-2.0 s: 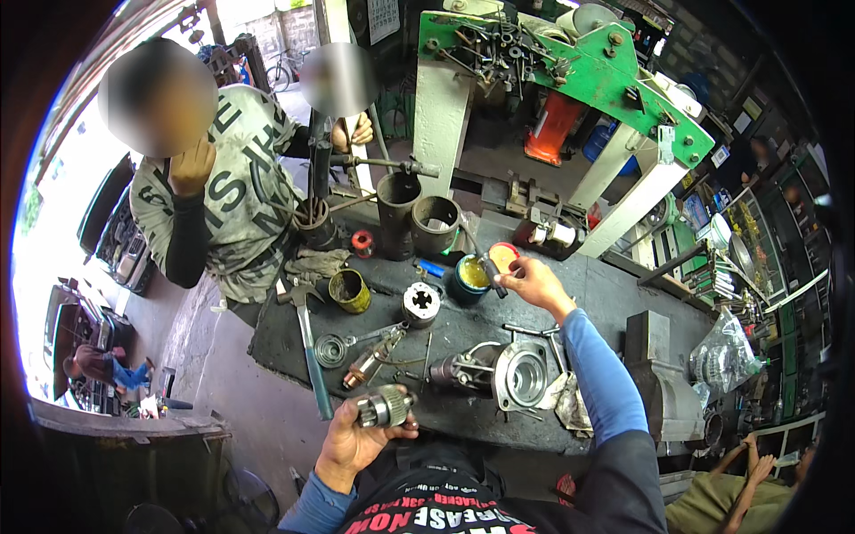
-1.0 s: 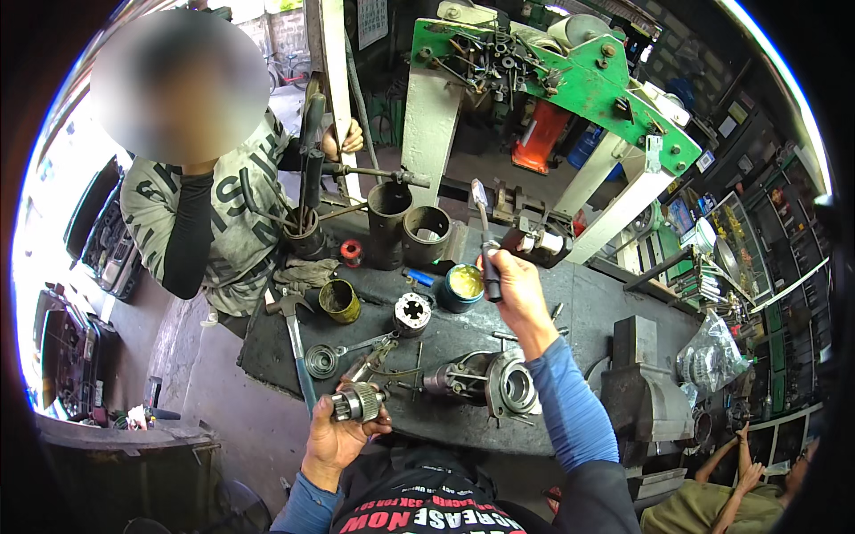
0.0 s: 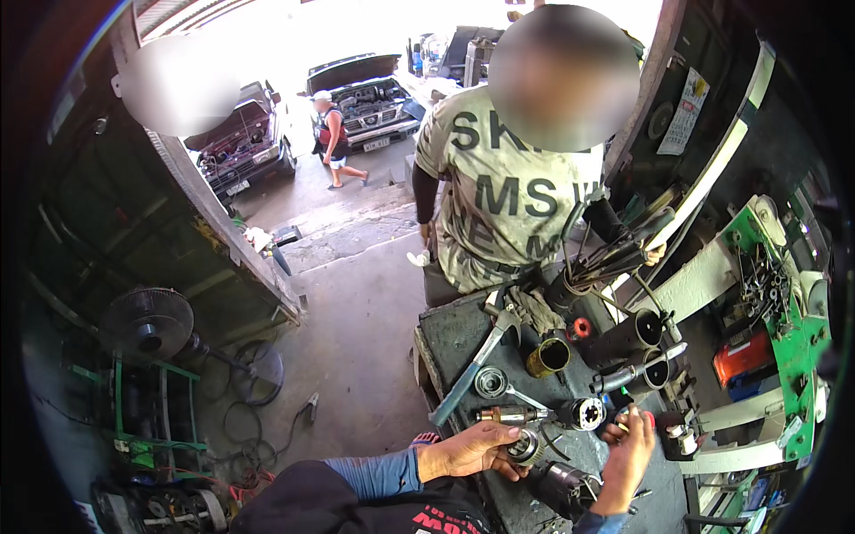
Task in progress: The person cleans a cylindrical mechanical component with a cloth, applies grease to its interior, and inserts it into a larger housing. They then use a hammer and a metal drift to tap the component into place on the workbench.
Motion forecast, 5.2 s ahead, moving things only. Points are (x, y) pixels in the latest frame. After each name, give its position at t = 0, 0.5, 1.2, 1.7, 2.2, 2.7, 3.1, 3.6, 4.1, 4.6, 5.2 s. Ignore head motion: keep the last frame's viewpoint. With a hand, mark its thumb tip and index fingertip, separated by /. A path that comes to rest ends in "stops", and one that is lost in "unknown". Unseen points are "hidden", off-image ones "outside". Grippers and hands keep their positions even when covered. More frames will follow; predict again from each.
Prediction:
metal starter pinion gear assembly: (522, 447) (532, 461) (517, 460) (518, 456) (520, 456) (532, 456) (553, 465) (562, 466) stops
left hand: (511, 430)/(532, 448) (523, 449)/(541, 457) (505, 450)/(525, 452) (507, 447)/(527, 450) (508, 445)/(527, 449) (522, 445)/(540, 453) (545, 454)/(561, 459) (554, 459)/(570, 454) (556, 461)/(574, 454) (556, 459)/(574, 452) (560, 453)/(578, 453)
right hand: (641, 409)/(634, 407) (650, 455)/(653, 428) (634, 434)/(628, 414) (627, 441)/(625, 420) (627, 446)/(626, 430) (633, 442)/(647, 418) (634, 453)/(659, 418) (594, 476)/(613, 440) (569, 492)/(602, 447) (554, 494)/(593, 453) (552, 498)/(595, 461)

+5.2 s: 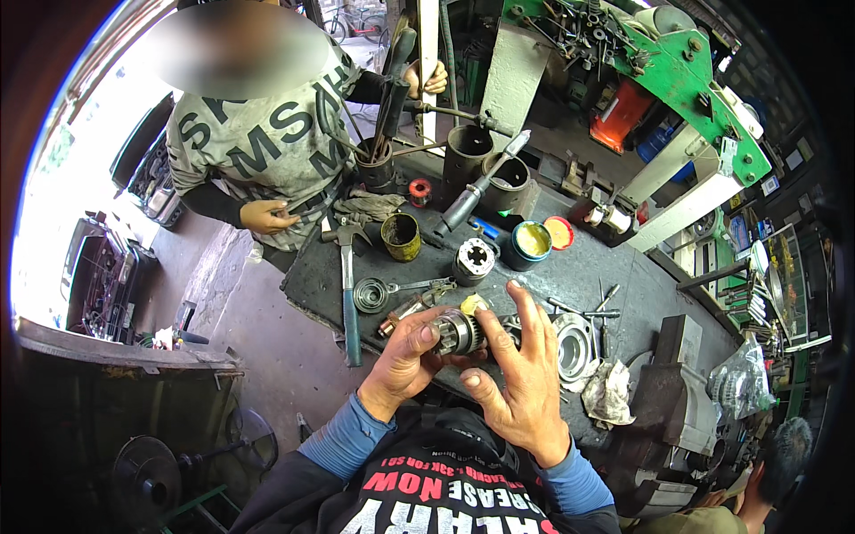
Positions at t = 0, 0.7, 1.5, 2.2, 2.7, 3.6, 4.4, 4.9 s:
metal starter pinion gear assembly: (457, 332) (450, 321) (464, 344) (462, 341) (464, 330) (473, 313) (486, 343) (478, 349)
left hand: (424, 327)/(468, 308) (410, 311)/(460, 300) (411, 329)/(486, 332) (404, 312)/(489, 334) (410, 303)/(482, 310) (426, 296)/(482, 301) (462, 345)/(494, 313) (465, 363)/(491, 316)
right hand: (454, 378)/(480, 308) (453, 395)/(482, 324) (556, 294)/(477, 295) (561, 308)/(465, 312) (531, 356)/(475, 307) (504, 389)/(499, 334) (541, 364)/(528, 300) (512, 401)/(505, 331)

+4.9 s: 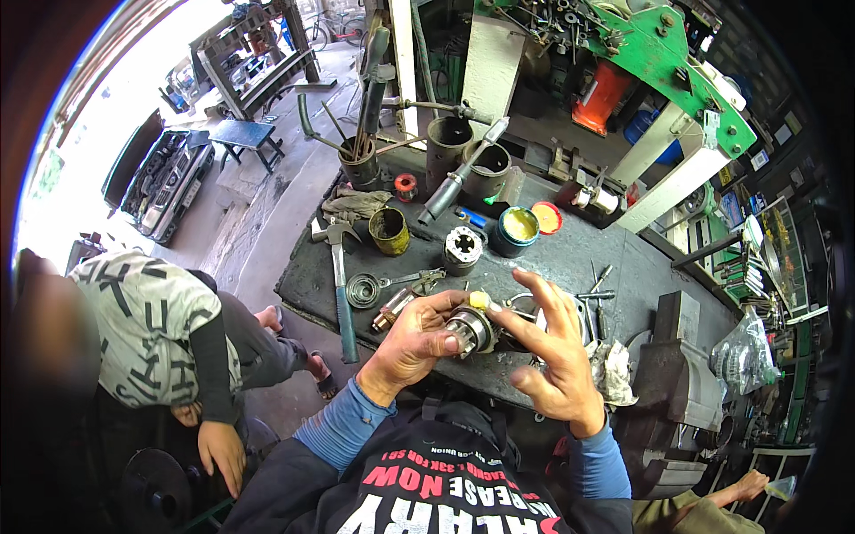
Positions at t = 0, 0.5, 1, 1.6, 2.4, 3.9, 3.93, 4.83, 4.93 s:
metal starter pinion gear assembly: (470, 331) (489, 352) (489, 351) (494, 330) (501, 324) (437, 344) (430, 347) (435, 351) (441, 346)
left hand: (456, 345)/(483, 299) (445, 346)/(498, 323) (443, 339)/(502, 326) (440, 303)/(495, 306) (462, 309)/(500, 308) (407, 352)/(439, 331) (400, 355)/(431, 334) (405, 358)/(434, 338) (415, 356)/(439, 335)
right hand: (505, 379)/(496, 311) (570, 289)/(479, 316) (584, 311)/(488, 319) (538, 375)/(509, 314) (598, 374)/(539, 339) (532, 261)/(518, 233) (532, 259)/(517, 232) (540, 271)/(541, 234) (546, 272)/(540, 232)

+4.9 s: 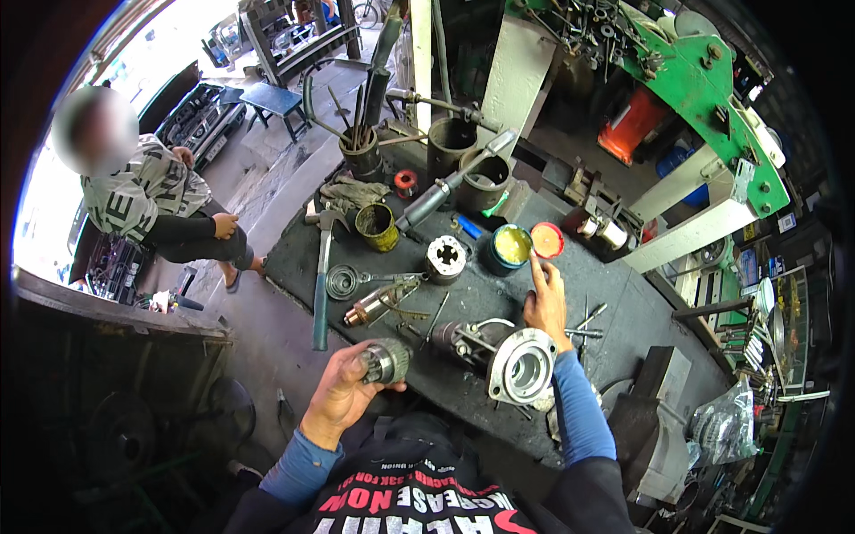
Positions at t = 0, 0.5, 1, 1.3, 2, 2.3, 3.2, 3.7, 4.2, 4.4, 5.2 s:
metal starter pinion gear assembly: (383, 362) (494, 346) (557, 368) (556, 376) (533, 369) (532, 370) (537, 363) (530, 364) stops
claw hammer with blue handle: (322, 275) (322, 275) (322, 275) (322, 275) (322, 275) (322, 275) (322, 275) (322, 275) (312, 262) (305, 275) (594, 400)
left hand: (356, 366)/(394, 347) (498, 354)/(498, 324) (561, 374)/(559, 345) (488, 361)/(482, 289) (487, 367)/(529, 305) (489, 354)/(521, 302) (489, 349)/(522, 299) (328, 333)/(294, 307) (317, 308)/(328, 308) (314, 347)/(328, 328) (482, 362)/(524, 290)
right hand: (534, 297)/(535, 254) (518, 388)/(544, 340) (546, 386)/(586, 343) (557, 387)/(603, 353) (526, 378)/(562, 350) (521, 379)/(557, 351) (523, 379)/(559, 340) (555, 379)/(613, 353) (349, 364)/(360, 320) (338, 347)/(354, 309) (564, 412)/(581, 401)

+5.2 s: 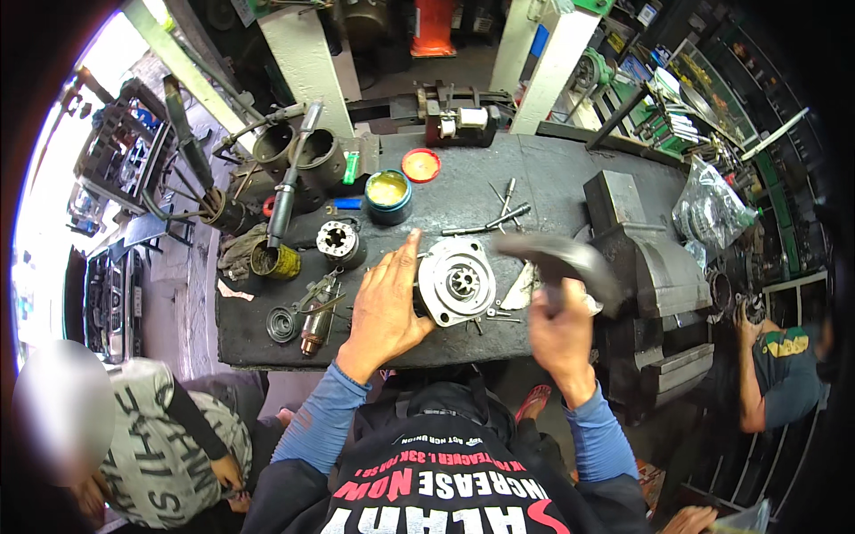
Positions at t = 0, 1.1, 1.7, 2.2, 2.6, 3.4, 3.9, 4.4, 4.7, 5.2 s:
claw hammer with blue handle: (554, 274) (525, 211) stops
dirty white rag: (524, 287) (524, 287) (593, 287) (617, 296) (611, 257) (582, 276) (564, 268) (547, 260) (572, 280) (602, 271)
round metal bearing retainer ring: (282, 323) (282, 323) (282, 323) (282, 323) (282, 323) (279, 328) (306, 312) (296, 311) (291, 319) (471, 248)
left hand: (431, 312)/(412, 229) (400, 324)/(400, 267) (573, 258)/(569, 241) (612, 265)/(607, 250) (598, 242)/(612, 257) (278, 319)/(277, 318) (310, 330)/(310, 333) (304, 327)/(301, 326) (276, 329)/(273, 336) (454, 248)/(469, 255)
right hand: (535, 302)/(544, 283) (517, 206)/(518, 178) (610, 273)/(629, 238) (574, 316)/(582, 292) (596, 277)/(606, 247) (594, 256)/(600, 243) (596, 245)/(581, 235) (585, 256)/(588, 254) (605, 264)/(596, 265) (630, 289)/(625, 273)

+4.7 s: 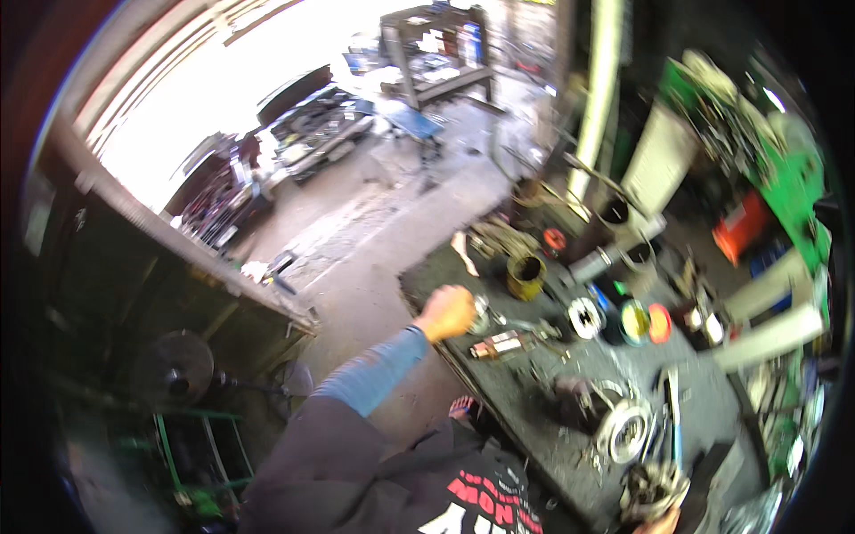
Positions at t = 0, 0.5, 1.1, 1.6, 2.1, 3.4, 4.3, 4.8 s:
dirty white rag: (653, 491) (696, 501) (682, 501) outside (692, 524) (693, 512) (695, 497) (678, 475)
round metal bearing retainer ring: (477, 315) (653, 416) hidden hidden (658, 493) (678, 479) (709, 509) hidden
left hand: (469, 312)/(459, 312) (661, 410)/(658, 421) (653, 501)/(655, 498) (686, 507)/(697, 512) (691, 476)/(682, 483) (702, 461)/(698, 478) (733, 484)/(726, 487) (709, 498)/(698, 500)
right hand: (677, 501)/(671, 496) (684, 526)/(690, 515) (698, 501)/(688, 491) outside/(713, 523) (700, 526)/(703, 506) (703, 498)/(709, 490) (694, 505)/(734, 504) (664, 505)/(708, 504)

